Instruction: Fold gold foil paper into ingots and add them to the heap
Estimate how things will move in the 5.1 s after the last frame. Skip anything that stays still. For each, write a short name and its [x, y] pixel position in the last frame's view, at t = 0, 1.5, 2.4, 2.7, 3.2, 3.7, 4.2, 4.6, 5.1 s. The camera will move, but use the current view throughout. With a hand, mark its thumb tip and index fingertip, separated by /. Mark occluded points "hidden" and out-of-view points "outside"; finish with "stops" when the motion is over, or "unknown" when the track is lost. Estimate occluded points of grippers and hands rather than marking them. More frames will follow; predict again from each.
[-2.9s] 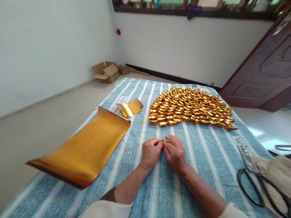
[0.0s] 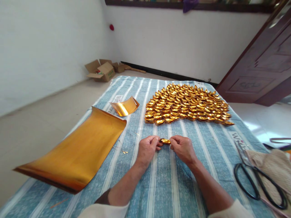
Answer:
folded gold foil ingot: [165, 141] [166, 139] [159, 139] [162, 140] [165, 141] [165, 140] stops
left hand: [158, 137]/[162, 139] [159, 139]/[161, 138] [158, 137]/[159, 139] [161, 139]/[162, 139] [165, 139]/[166, 141] [167, 139]/[168, 140] stops
right hand: [171, 139]/[171, 147] [171, 137]/[171, 139] [164, 141]/[164, 143] [166, 139]/[165, 138] [167, 138]/[166, 139] stops

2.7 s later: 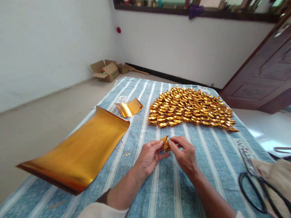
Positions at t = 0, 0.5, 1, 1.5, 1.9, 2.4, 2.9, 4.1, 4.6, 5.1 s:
left hand: [165, 142]/[166, 142] [169, 143]/[170, 144] [171, 143]/[172, 144] [172, 144]/[173, 144] [172, 144]/[173, 144] [170, 145]/[172, 144] [169, 142]/[170, 141] [166, 146]/[169, 143] [165, 147]/[164, 145] [166, 146]/[166, 144]
right hand: [170, 142]/[168, 141] [171, 141]/[170, 142] [173, 141]/[171, 142] [174, 140]/[171, 142] [174, 140]/[172, 142] [173, 140]/[171, 142] [172, 141]/[170, 144] [171, 151]/[169, 150] [168, 155]/[165, 153] [173, 152]/[166, 150]

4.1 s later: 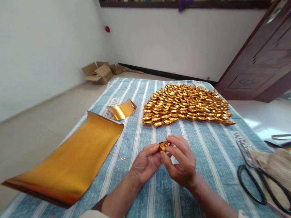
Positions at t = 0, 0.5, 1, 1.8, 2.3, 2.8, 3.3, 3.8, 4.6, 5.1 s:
folded gold foil ingot: [164, 146] [162, 148] [161, 144] [162, 142] [157, 141] [157, 142] [157, 141] [173, 128] [180, 128] [180, 124]
left hand: [161, 148]/[163, 145] [160, 148]/[158, 147] [160, 147]/[161, 145] [161, 147]/[162, 142] [159, 146]/[161, 143] [158, 145]/[159, 143] [158, 143]/[158, 142] [158, 144]/[159, 143] [160, 145]/[162, 146] [159, 146]/[162, 147]
right hand: [166, 153]/[163, 152] [163, 157]/[159, 156] [167, 154]/[159, 153] [168, 152]/[161, 152] [167, 149]/[162, 149] [166, 149]/[161, 149] [166, 146]/[163, 147] [179, 129]/[177, 131] [186, 130]/[184, 125] [183, 127]/[181, 127]

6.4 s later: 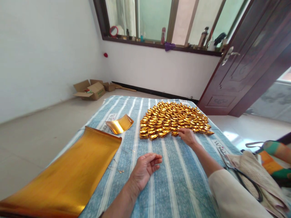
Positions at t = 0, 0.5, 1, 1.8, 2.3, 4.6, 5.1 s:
left hand: [157, 155]/[159, 156] [157, 155]/[159, 156] [158, 155]/[159, 156] [158, 155]/[160, 157] [159, 155]/[160, 157] [135, 133]/[132, 130] unknown
right hand: [179, 133]/[177, 135] [177, 133]/[174, 135] [177, 134]/[174, 135] [174, 135]/[171, 132] [174, 134]/[173, 133] [168, 147]/[166, 146] [168, 146]/[166, 146]

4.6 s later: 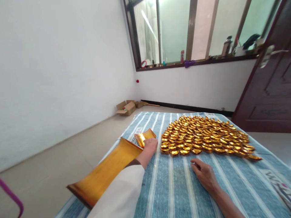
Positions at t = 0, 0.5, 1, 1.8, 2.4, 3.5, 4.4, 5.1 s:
small gold foil sheet with white back: [145, 137] [146, 136] [147, 135] [187, 186] [194, 176] [194, 173] [189, 172] [190, 172]
right hand: [192, 164]/[190, 163] [192, 164]/[190, 163] [192, 164]/[189, 164] [193, 174]/[192, 172] [204, 173]/[201, 166] [206, 173]/[202, 174] [204, 183]/[200, 180] [202, 180]/[202, 172]

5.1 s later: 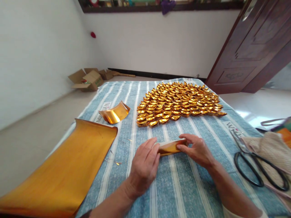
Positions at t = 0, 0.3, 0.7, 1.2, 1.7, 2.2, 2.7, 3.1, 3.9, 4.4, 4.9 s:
left hand: [157, 155]/[163, 147] [173, 176]/[176, 164] [173, 180]/[173, 161] [171, 177]/[172, 158] [171, 178]/[172, 157] [171, 177]/[172, 156] [171, 176]/[172, 154] [171, 178]/[172, 155] [174, 181]/[172, 155] [178, 182]/[172, 157] [177, 181]/[172, 155]
right hand: [179, 145]/[178, 139] [179, 146]/[178, 138] [179, 146]/[178, 140] [179, 145]/[178, 141] [178, 144]/[179, 142] [178, 145]/[178, 142] [178, 145]/[178, 144] [178, 145]/[177, 147] [175, 152]/[178, 147] [187, 146]/[185, 144] [173, 151]/[172, 148]

